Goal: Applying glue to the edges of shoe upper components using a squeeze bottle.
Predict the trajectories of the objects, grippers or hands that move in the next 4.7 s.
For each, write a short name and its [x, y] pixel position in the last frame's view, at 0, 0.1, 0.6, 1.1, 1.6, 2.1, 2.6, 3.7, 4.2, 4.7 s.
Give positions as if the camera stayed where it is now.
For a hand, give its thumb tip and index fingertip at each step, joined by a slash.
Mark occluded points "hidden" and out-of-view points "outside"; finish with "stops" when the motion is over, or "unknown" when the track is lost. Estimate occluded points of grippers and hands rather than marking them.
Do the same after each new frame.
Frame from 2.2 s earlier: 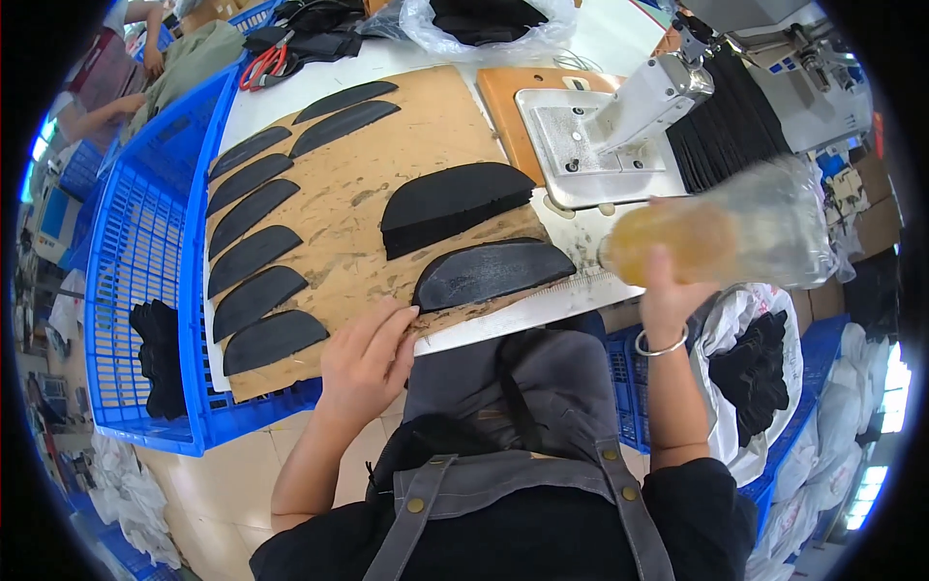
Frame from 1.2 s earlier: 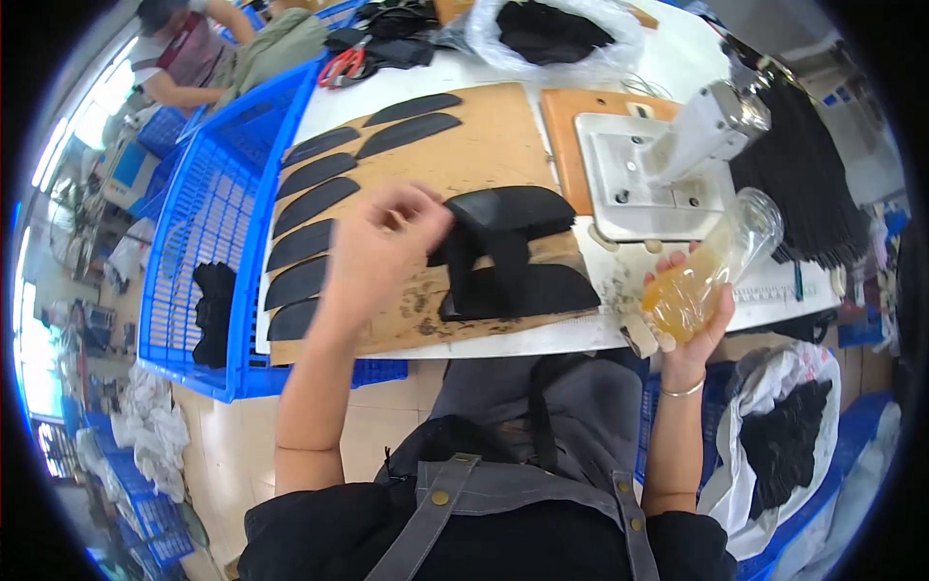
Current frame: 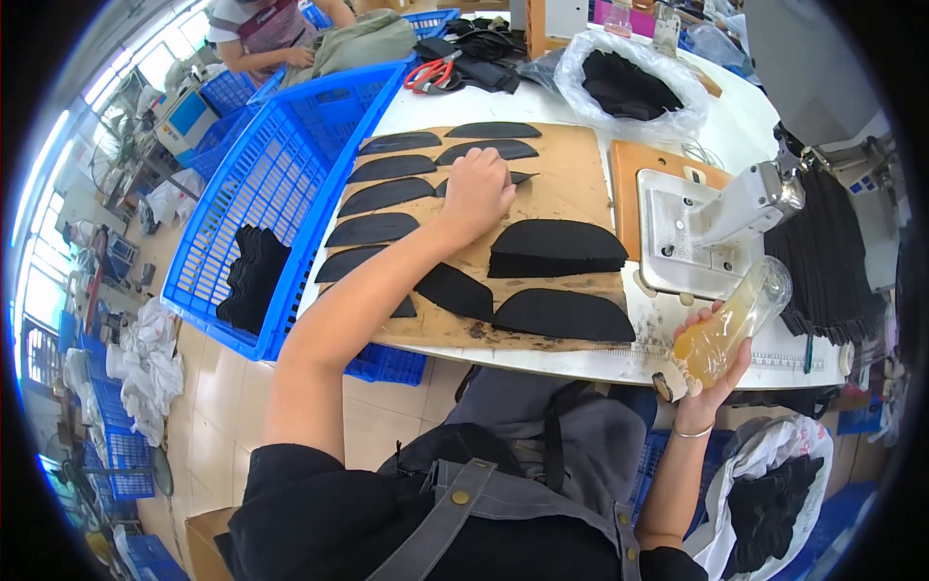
clear squeeze bottle of yellow glue: [729, 328] [730, 328] [729, 330] [721, 327] [669, 311] [645, 295] [625, 282] [638, 287] [678, 298] [669, 303]
black half-moon shoe piece: [454, 290] [454, 290] [454, 290] [458, 294] [461, 224] [565, 251] [579, 294] [587, 302] [643, 306] [640, 309]
black half-moon shoe piece: [347, 263] [347, 263] [347, 263] [347, 263] [398, 274] [473, 326] [473, 322] [474, 311] [388, 260] [375, 252]
black half-moon shoe piece: [389, 305] [389, 305] [389, 305] [389, 305] [388, 298] [434, 348] [436, 343] [437, 332] [373, 287] [365, 285]
left hand: [509, 188]/[502, 187] [511, 187]/[500, 185] [489, 202]/[473, 187] [475, 304]/[476, 290] [439, 196]/[434, 203] [557, 232]/[553, 224] [399, 315]/[395, 315] [418, 299]/[414, 302] [334, 243]/[337, 257] [321, 227]/[328, 241]
right hand: [749, 339]/[717, 301] [750, 340]/[720, 301] [751, 341]/[719, 303] [746, 343]/[711, 300] [705, 325]/[650, 284] [701, 307]/[615, 265] [670, 308]/[592, 258] [672, 320]/[601, 268] [717, 331]/[665, 274] [707, 330]/[651, 280]

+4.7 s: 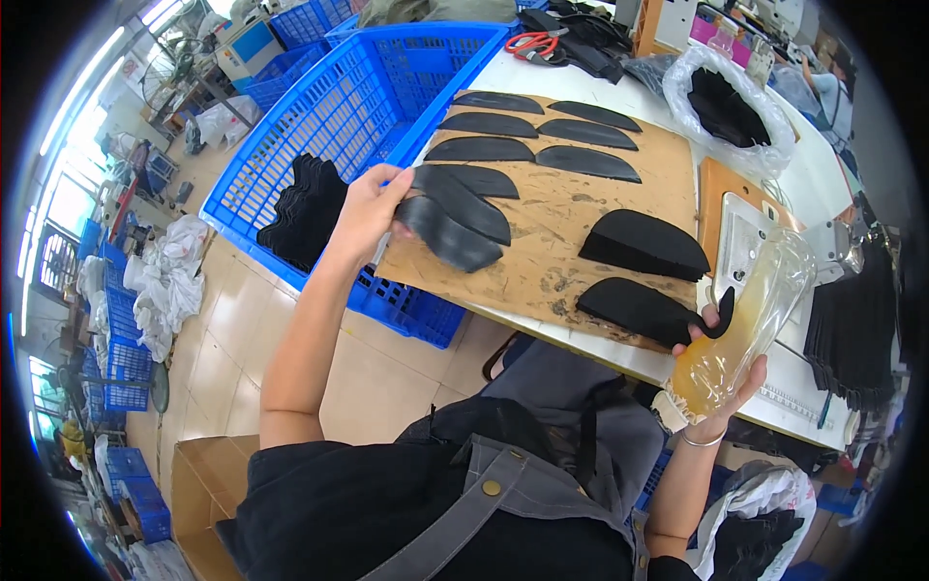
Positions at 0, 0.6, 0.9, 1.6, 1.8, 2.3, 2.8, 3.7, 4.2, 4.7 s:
clear squeeze bottle of yellow glue: [739, 325] [737, 333] [738, 339] [744, 338] [743, 337] [737, 336] [740, 337] [737, 337] [739, 339] [749, 348]
black half-moon shoe piece: [711, 324] [705, 334] [705, 337] [712, 342] [710, 338] [708, 339] [710, 340] [706, 340] [708, 341] [717, 350]
black half-moon shoe piece: [464, 203] [435, 192] [437, 169] [543, 181] [465, 212] [452, 223] stops
black half-moon shoe piece: [447, 235] [426, 230] [431, 216] [512, 232] [442, 258] [433, 261] [433, 261] [445, 260] stops
left hand: [411, 165]/[412, 181] [399, 158]/[397, 174] [404, 157]/[387, 164] [502, 110]/[490, 133] [413, 187]/[404, 195] [401, 200]/[404, 194] [404, 196]/[395, 188] [413, 210]/[399, 198] [406, 208]/[396, 202] [481, 278]/[485, 233]
right hand: [766, 359]/[726, 300] [764, 367]/[722, 309] [763, 374]/[722, 313] [767, 378]/[727, 316] [767, 374]/[727, 313] [763, 371]/[723, 312] [766, 374]/[725, 313] [763, 374]/[722, 314] [765, 375]/[724, 315] [774, 386]/[733, 319]

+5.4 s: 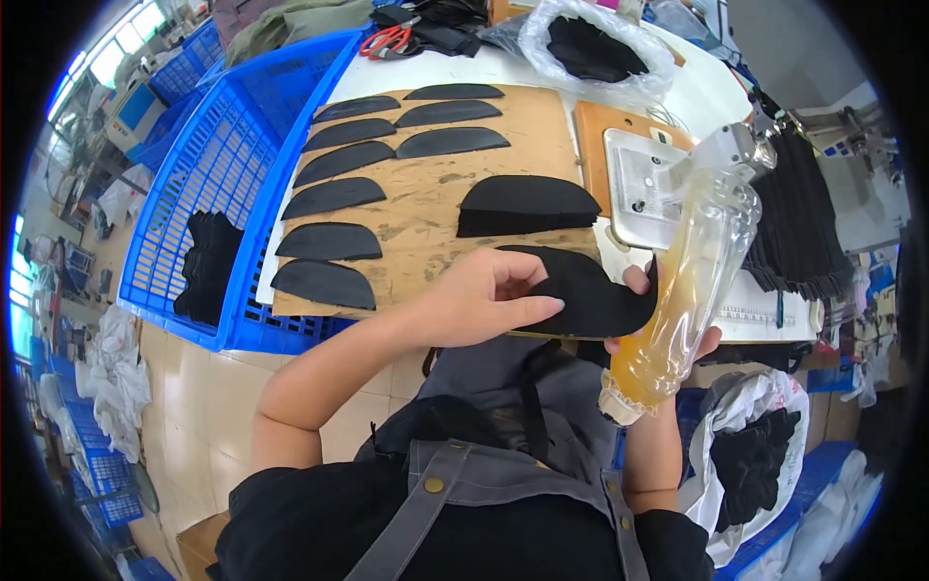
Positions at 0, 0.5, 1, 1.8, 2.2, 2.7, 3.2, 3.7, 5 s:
clear squeeze bottle of yellow glue: [684, 290] [678, 287] [691, 313] [690, 317] [689, 316] [689, 316] [681, 306] [687, 292] [670, 289]
black half-moon shoe piece: [588, 296] [546, 273] [569, 260] [534, 263] [474, 237] [532, 267] [575, 271] [538, 274] [545, 272]
left hand: [556, 308]/[525, 311] [515, 260]/[482, 260] [568, 229]/[576, 243] [498, 251]/[472, 261] [515, 181]/[509, 225] [599, 264]/[575, 271] [597, 274]/[582, 271] [600, 276]/[593, 268] [520, 266]/[516, 241]
right hand: [722, 337]/[666, 256] [712, 299]/[659, 255] [727, 326]/[679, 279] [724, 335]/[676, 285] unknown

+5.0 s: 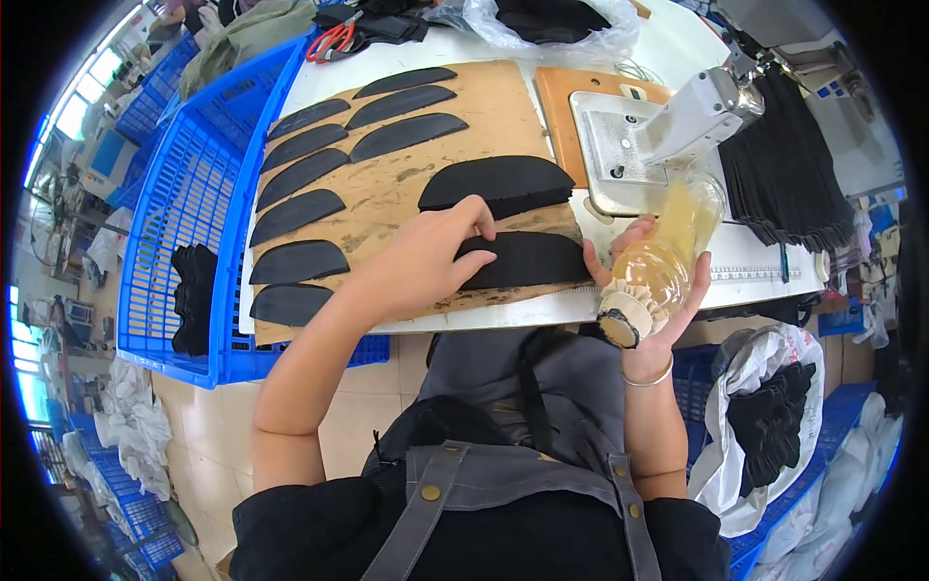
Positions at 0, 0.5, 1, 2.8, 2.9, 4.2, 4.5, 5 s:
clear squeeze bottle of yellow glue: [662, 261] [665, 252] [627, 197] [639, 221] [624, 222] [773, 271] [708, 259] [674, 257]
left hand: [492, 259]/[484, 232] [443, 271]/[438, 259] [443, 301]/[443, 287] [439, 308]/[445, 288] [439, 308]/[444, 288] [465, 297]/[454, 280] [560, 297]/[563, 270] [545, 268]/[536, 259]
right hand: [708, 254]/[657, 220] [708, 251]/[656, 211] [536, 272]/[595, 157] [553, 269]/[601, 190] [509, 281]/[545, 198] [784, 280]/[768, 230] [735, 268]/[699, 228] [719, 269]/[655, 219]

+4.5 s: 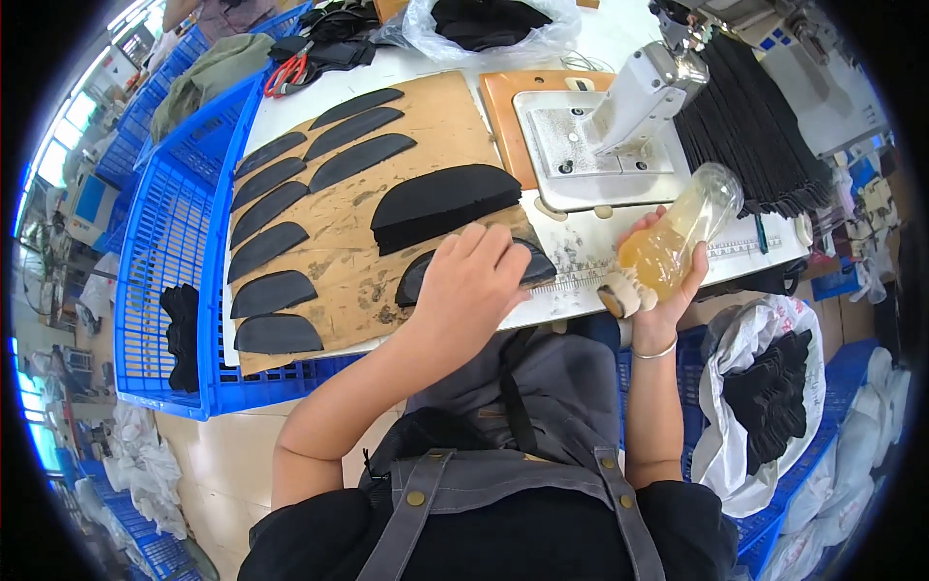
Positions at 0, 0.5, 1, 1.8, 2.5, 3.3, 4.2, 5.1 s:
clear squeeze bottle of yellow glue: [675, 240] [632, 244] [607, 239] [605, 240] [605, 240] [704, 278] [609, 201] [568, 175]
black half-moon shoe piece: [476, 269] [496, 259] [289, 167] [380, 187] [360, 192] stops
thick stack of black half-moon pieces: [443, 203] [443, 203] [443, 203] [443, 203] [440, 206] [599, 205] [593, 199] [593, 199]
left hand: [520, 299]/[516, 272] [500, 273]/[489, 266] [278, 175]/[269, 185] [379, 199]/[370, 190] [461, 219]/[443, 184] [641, 189]/[608, 187] [407, 322]/[406, 303] [407, 327]/[410, 308]
right hand: [704, 246]/[661, 210] [682, 249]/[608, 208] [647, 243]/[582, 216] [642, 239]/[579, 215] [640, 243]/[579, 215] [742, 303]/[687, 242] [526, 284]/[568, 174] [498, 255]/[528, 176]

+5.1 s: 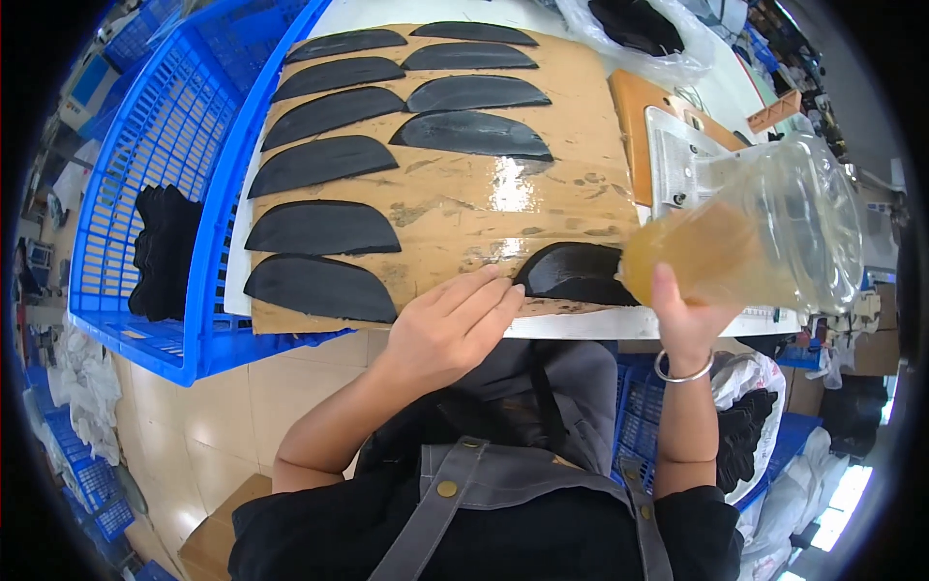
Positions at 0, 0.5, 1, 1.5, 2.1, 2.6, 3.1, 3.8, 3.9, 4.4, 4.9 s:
clear squeeze bottle of yellow glue: [740, 235] [681, 258] [787, 334] [731, 302] [731, 316] [721, 315] [716, 305] [718, 303] [719, 303] [725, 310] [754, 248]
black half-moon shoe piece: [579, 272] [579, 272] [579, 272] [614, 274] [619, 281] [616, 274] [613, 271] [467, 185] [469, 185] [487, 189] [487, 189]
left hand: [496, 312]/[515, 293] [486, 311]/[508, 292] [515, 311]/[518, 295] [619, 308]/[626, 277] [632, 307]/[640, 280] [633, 286]/[632, 271] [628, 266]/[615, 253] [529, 189]/[521, 189] [531, 197]/[524, 194] [525, 206]/[501, 185] [496, 311]/[510, 289]
right hand: [641, 271]/[701, 213] [556, 307]/[607, 224] [758, 320]/[782, 293] [752, 318]/[729, 273] [753, 347]/[720, 283] [743, 344]/[706, 281] [740, 332]/[702, 270] [743, 326]/[709, 275] [743, 324]/[709, 274] [749, 334]/[718, 281] [673, 302]/[715, 212]

